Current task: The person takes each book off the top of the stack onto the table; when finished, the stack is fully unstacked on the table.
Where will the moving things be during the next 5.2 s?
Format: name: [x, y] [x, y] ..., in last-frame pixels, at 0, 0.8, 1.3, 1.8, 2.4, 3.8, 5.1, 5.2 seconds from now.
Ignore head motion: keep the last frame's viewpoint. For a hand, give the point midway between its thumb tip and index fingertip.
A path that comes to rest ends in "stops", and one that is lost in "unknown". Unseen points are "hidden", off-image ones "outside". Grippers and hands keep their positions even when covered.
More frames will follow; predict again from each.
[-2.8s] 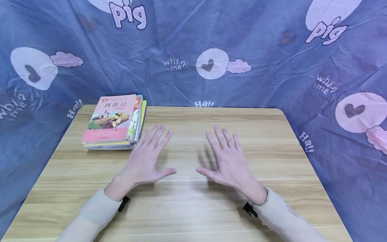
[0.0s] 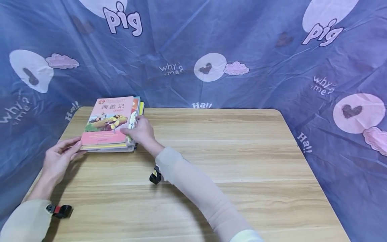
pink Journey to the West book: [109, 120] [114, 123] [118, 129] [127, 127] [150, 125] [161, 130] [166, 133] [166, 133]
right hand: [130, 123] [133, 127] [138, 130] [149, 129] [169, 129] [176, 132] [149, 132] [145, 131]

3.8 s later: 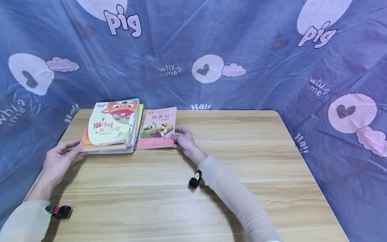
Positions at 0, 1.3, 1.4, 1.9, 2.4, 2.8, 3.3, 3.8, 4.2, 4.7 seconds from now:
white book with orange cartoon cat: [110, 124] [110, 124] [110, 124] [111, 123] [114, 125] [123, 127] [139, 125] [165, 125] [184, 126] [196, 125]
right hand: [174, 132] [148, 132] [143, 131] [130, 130] [133, 132] [144, 132] [163, 132] [190, 133] [208, 134] [218, 133]

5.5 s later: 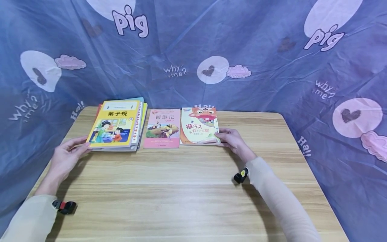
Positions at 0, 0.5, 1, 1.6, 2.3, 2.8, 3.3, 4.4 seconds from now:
right hand: [220, 133] [222, 132] [221, 127] [182, 130] [146, 130] [136, 132] [134, 132] [140, 136]

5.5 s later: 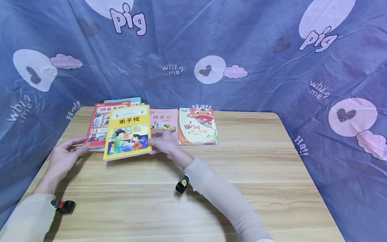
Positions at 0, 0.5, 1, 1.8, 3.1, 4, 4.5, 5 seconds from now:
yellow Di Zi Gui book: [128, 132] [136, 132] [156, 129] [202, 125] [237, 125] [234, 126] stops
right hand: [148, 140] [156, 138] [179, 135] [224, 135] [261, 131] [255, 135] [256, 128] [221, 127]

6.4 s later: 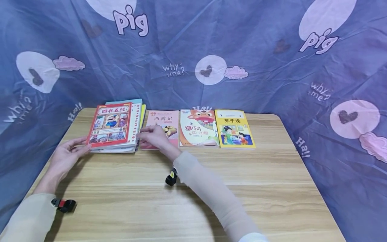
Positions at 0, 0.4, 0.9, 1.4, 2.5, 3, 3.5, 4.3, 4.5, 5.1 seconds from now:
red illustrated classics book: [111, 124] [112, 124] [116, 123] [118, 125] [128, 132] [131, 134] [133, 135] [170, 131] [184, 128] [238, 128]
left hand: [90, 142] [92, 141] [96, 140] [94, 138] [95, 135] stops
right hand: [138, 134] [135, 133] [135, 134] [138, 135] [146, 139] [150, 139] [151, 139] [192, 137] [207, 136] [261, 139]

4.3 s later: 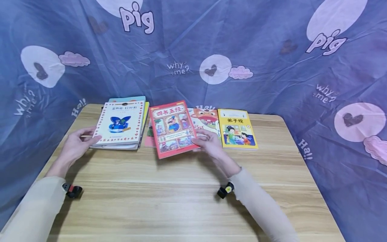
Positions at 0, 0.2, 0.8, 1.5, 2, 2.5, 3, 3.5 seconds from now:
red illustrated classics book: [174, 129] [187, 127] [241, 128] [273, 130] [272, 130] [270, 129] [269, 129] [267, 130]
right hand: [195, 136] [210, 135] [264, 140] [296, 141] [294, 139] unknown

